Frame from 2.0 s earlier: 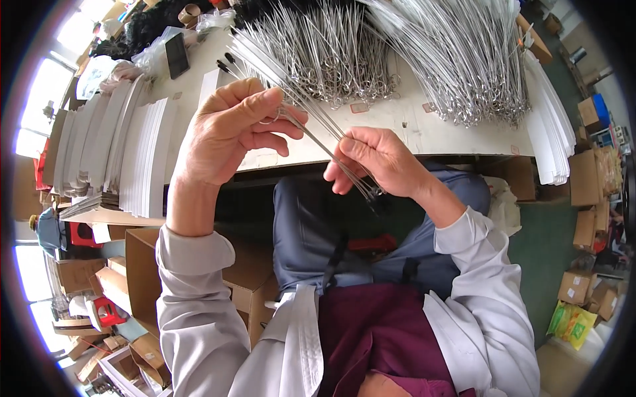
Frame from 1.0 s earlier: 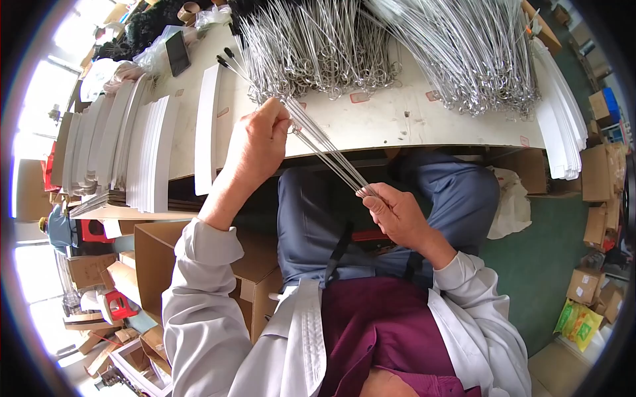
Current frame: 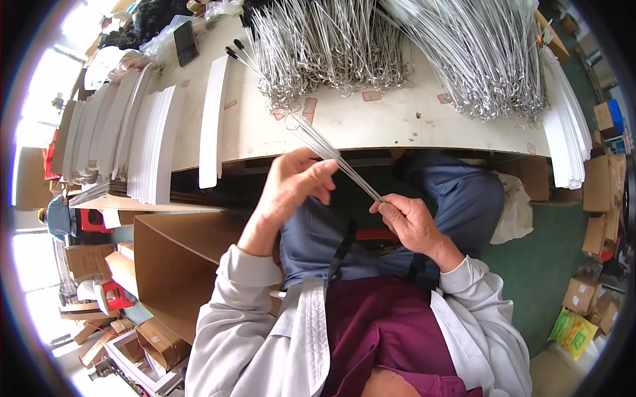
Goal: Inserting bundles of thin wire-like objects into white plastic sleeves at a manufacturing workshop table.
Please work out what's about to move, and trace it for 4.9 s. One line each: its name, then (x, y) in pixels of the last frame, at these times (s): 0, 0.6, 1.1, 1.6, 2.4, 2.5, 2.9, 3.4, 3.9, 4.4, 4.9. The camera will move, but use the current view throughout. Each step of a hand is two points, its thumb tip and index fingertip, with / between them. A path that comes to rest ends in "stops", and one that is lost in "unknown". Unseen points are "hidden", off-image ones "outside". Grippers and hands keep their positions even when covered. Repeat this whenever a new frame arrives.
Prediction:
bundle of thin wire brushes: (343, 166) (343, 156) (347, 167) (352, 174) (349, 169) (349, 171) (335, 180) (335, 196) (339, 192) (335, 193) (342, 189)
long white sleeve box: (212, 121) (212, 121) (212, 121) (212, 121) (214, 117) (209, 117) (200, 123) (222, 122) (224, 129) (231, 146) (246, 156)
left hand: (331, 158)/(332, 158) (347, 159)/(353, 167) (300, 138)/(304, 138) (317, 163)/(316, 152) (226, 130)/(206, 142) (218, 131)/(206, 146) (208, 127)/(225, 125) (241, 123)/(250, 110) (251, 130)/(265, 121) (260, 142)/(272, 138) (267, 146)/(281, 148)
right hand: (380, 205)/(374, 210) (372, 194)/(367, 183) (377, 192)/(374, 180) (376, 196)/(374, 186) (379, 190)/(378, 182) (379, 190)/(377, 183) (365, 201)/(364, 195) (366, 210)/(367, 207) (368, 207)/(369, 210) (360, 209)/(363, 209) (356, 206)/(364, 190)

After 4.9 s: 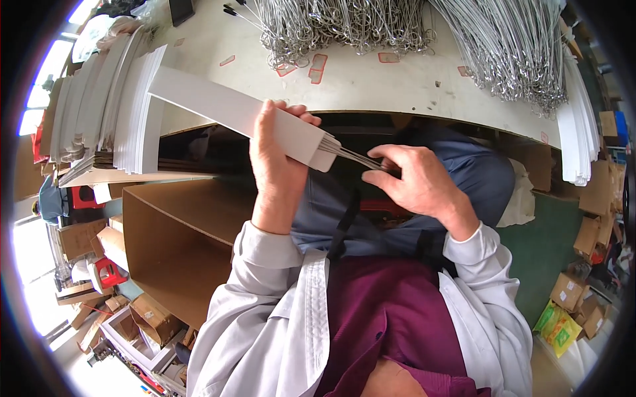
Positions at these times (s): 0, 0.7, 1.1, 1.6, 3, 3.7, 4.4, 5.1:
bundle of thin wire brushes: (350, 155) hidden hidden (388, 157) (377, 160) (374, 166) hidden hidden
long white sleeve box: (243, 114) (289, 120) (311, 157) (312, 185) (360, 181) (360, 183) (363, 186) (369, 186)
left hand: (268, 103)/(284, 106) (336, 129)/(356, 132) (348, 196)/(365, 147) (337, 189)/(347, 149) (365, 196)/(350, 162) (364, 200)/(350, 166) (368, 203)/(354, 163) (377, 201)/(372, 156)
right hand: (366, 175)/(374, 158) (368, 139)/(373, 154) (385, 146)/(398, 160) (412, 139)/(404, 149) (386, 169)/(390, 149) (386, 172)/(383, 160) (379, 180)/(372, 164) (389, 177)/(385, 165)

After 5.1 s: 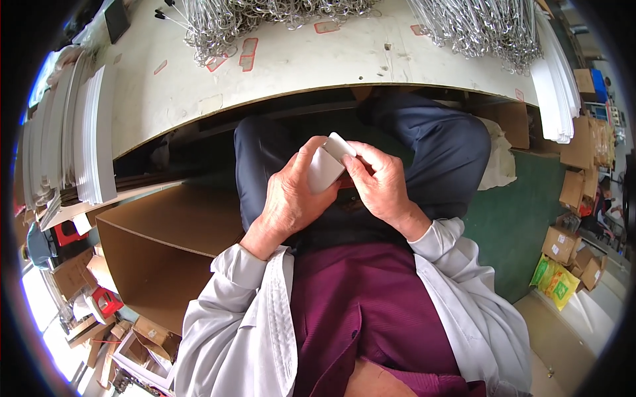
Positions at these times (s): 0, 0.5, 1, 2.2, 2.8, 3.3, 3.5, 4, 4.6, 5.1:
long white sleeve box: (320, 173) (320, 177) (319, 177) (311, 177) (220, 182) (99, 114) (102, 117) (101, 125) stops
left hand: (337, 184)/(323, 137) (338, 184)/(324, 147) (333, 180)/(314, 147) (326, 179)/(309, 151) (232, 183)/(226, 171) (117, 104)/(110, 103) (115, 109)/(103, 97) (129, 100)/(120, 87) (172, 79)/(166, 73) (170, 82)/(165, 77)
right hand: (346, 157)/(339, 145) (340, 161)/(333, 152) (325, 161)/(325, 156) (321, 177)/(319, 151) (330, 113)/(326, 101) (350, 60)/(352, 57) (349, 62)/(351, 58) (345, 73)/(348, 71) (535, 116)/(552, 106) (539, 115)/(552, 105)

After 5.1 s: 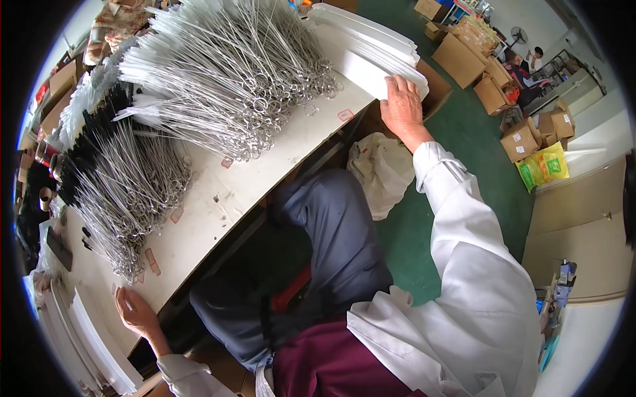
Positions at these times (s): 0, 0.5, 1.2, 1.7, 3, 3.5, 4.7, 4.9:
long white sleeve box: (368, 52) (375, 48) (185, 273) (182, 282) (187, 292) (190, 291) (178, 249) (181, 253)
left hand: (127, 292)/(121, 288) (126, 292)/(119, 287) (229, 266)/(200, 226) (215, 268)/(189, 236) (217, 275)/(195, 250) (220, 275)/(195, 249) (192, 255)/(166, 237) (200, 261)/(170, 243)
right hand: (386, 99)/(388, 78) (406, 92)/(415, 75) (259, 244)/(227, 229) (245, 246)/(222, 220) (230, 251)/(220, 222) (233, 254)/(204, 237) (216, 223)/(194, 202) (222, 237)/(199, 209)

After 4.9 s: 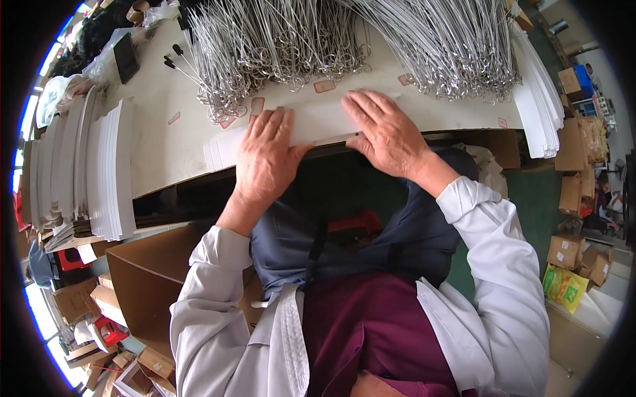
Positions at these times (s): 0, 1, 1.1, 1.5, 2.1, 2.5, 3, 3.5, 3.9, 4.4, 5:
long white sleeve box: (301, 125) (301, 181) (297, 196) (304, 195) (317, 193) (323, 199) (328, 204) (331, 211) (331, 213) (334, 216) (326, 215)
left hand: (310, 146)/(291, 108) (281, 208)/(274, 169) (307, 210)/(298, 170) (317, 205)/(298, 180) (326, 210)/(309, 173) (334, 210)/(324, 169) (337, 210)/(327, 189) (344, 218)/(322, 184) (348, 218)/(321, 186) (344, 221)/(326, 199) (340, 218)/(321, 192)
right hand: (350, 139)/(350, 99) (380, 149)/(369, 128) (362, 161)/(343, 144) (356, 174)/(361, 148) (344, 183)/(340, 177) (339, 193)/(342, 202) (337, 197)/(338, 180) (339, 194)/(336, 198) (331, 198)/(333, 198) (338, 196)/(342, 203) (334, 207)/(333, 194)

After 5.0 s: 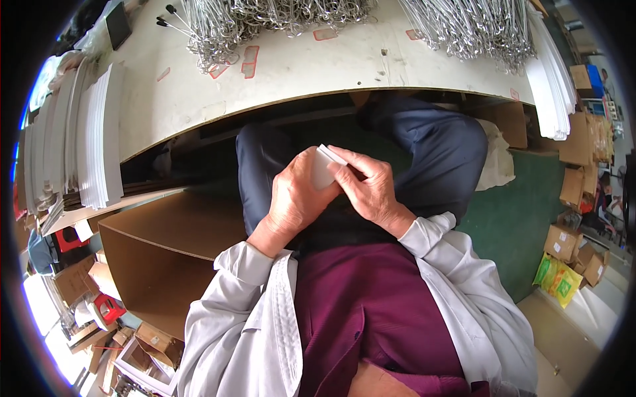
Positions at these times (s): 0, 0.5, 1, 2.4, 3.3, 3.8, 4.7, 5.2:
long white sleeve box: (322, 172) (319, 170) (320, 175) (172, 155) (147, 118) (139, 120) stops
left hand: (338, 177)/(317, 148) (333, 175)/(316, 148) (333, 180)/(320, 159) (191, 139)/(169, 135) (157, 79)/(138, 94) (226, 43)/(221, 30) outside unknown
right hand: (331, 164)/(331, 150) (325, 174)/(326, 146) (328, 181)/(327, 154) (361, 71)/(364, 60) (365, 60)/(366, 56) (365, 60)/(365, 58) (357, 59)/(358, 51) (193, 58)/(187, 28)

